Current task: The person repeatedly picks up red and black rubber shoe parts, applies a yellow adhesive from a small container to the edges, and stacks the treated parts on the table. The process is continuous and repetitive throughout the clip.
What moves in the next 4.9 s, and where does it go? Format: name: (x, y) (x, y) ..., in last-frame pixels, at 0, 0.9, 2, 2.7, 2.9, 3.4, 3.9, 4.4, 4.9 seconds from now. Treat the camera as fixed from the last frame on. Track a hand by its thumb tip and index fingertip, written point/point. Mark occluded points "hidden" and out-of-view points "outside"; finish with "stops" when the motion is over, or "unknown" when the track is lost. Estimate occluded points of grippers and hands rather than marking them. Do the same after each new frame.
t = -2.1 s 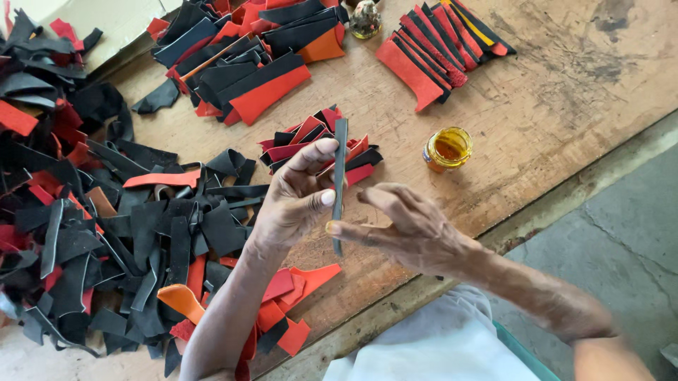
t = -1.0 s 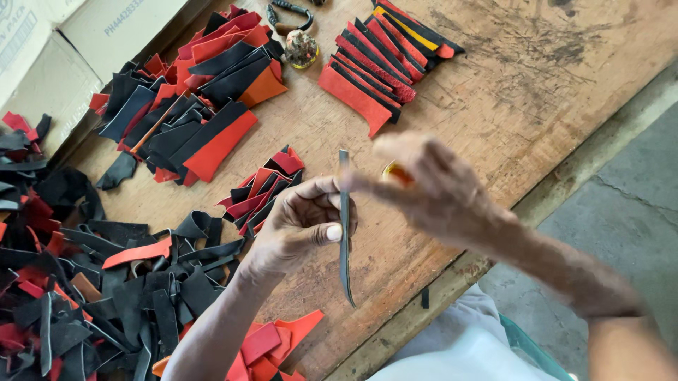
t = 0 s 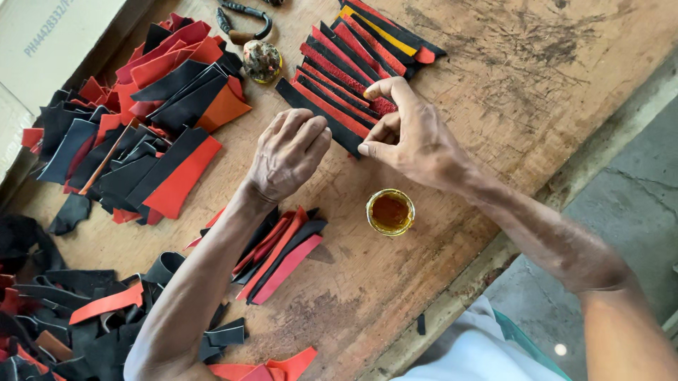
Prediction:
black rubber strip: (321, 116) (312, 106) stops
red rubber strip: (288, 268) (288, 268) (277, 290) (270, 358) (267, 356) (237, 358) (209, 346) (217, 380) outside
left hand: (324, 148)/(326, 132) (305, 180)/(316, 162) (277, 267)/(273, 241) (276, 308)/(274, 268) (274, 307)/(275, 266) (262, 312)/(249, 251) (250, 299)/(229, 242) (260, 321)/(250, 254) (271, 278)/(269, 277)
right hand: (361, 149)/(372, 94) (399, 180)/(390, 118) (415, 240)/(416, 213) (329, 306)/(297, 227) (330, 305)/(290, 239) (332, 318)/(280, 291) (319, 327)/(272, 310) (331, 241)/(274, 253) (352, 221)/(353, 106)

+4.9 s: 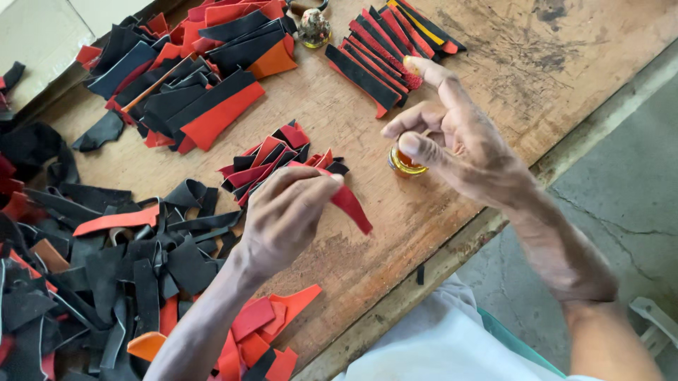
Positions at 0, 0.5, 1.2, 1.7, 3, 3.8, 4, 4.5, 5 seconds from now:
red rubber strip: (337, 193) (349, 90) (362, 92) (366, 97) (361, 83) stops
tapered black rubber strip: (327, 182) (327, 182) (327, 182) (327, 182) (321, 192) (334, 221) (330, 221) (307, 192) (300, 184)
left hand: (324, 193)/(336, 174) (348, 109)/(353, 95) (343, 96)/(348, 85) (344, 101)/(354, 86) (312, 196)/(305, 182) (320, 217)/(323, 168) (316, 217)/(320, 166) (302, 196)/(293, 136) (298, 190)/(283, 130)
right hand: (407, 144)/(419, 65) (386, 133)/(398, 78) (386, 124)/(405, 84) (398, 118)/(420, 78) (421, 192)/(416, 165) (365, 243)/(362, 140) (362, 244)/(348, 149) (346, 263)/(316, 206) (338, 268)/(312, 218)

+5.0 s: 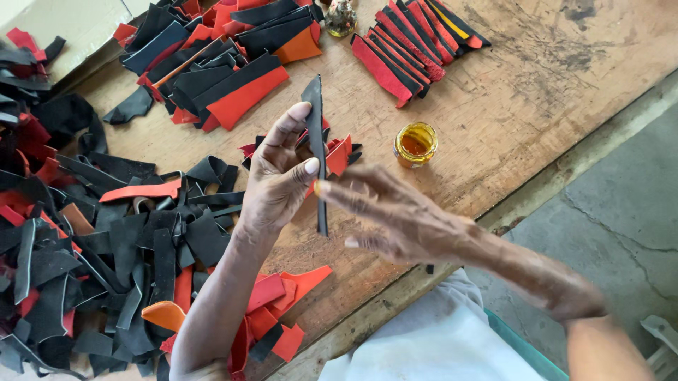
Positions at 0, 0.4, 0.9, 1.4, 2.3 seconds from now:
tapered black rubber strip: (318, 153) (317, 163) (328, 177) (329, 175) (384, 81)
left hand: (314, 164)/(304, 108) (313, 175)/(307, 116) (323, 190)/(324, 129) (323, 190)/(320, 125) (373, 92)/(379, 77)
right hand: (348, 245)/(326, 192) (362, 207)/(322, 197) (369, 170)/(344, 152) (367, 196)/(337, 173) (409, 116)/(422, 68)

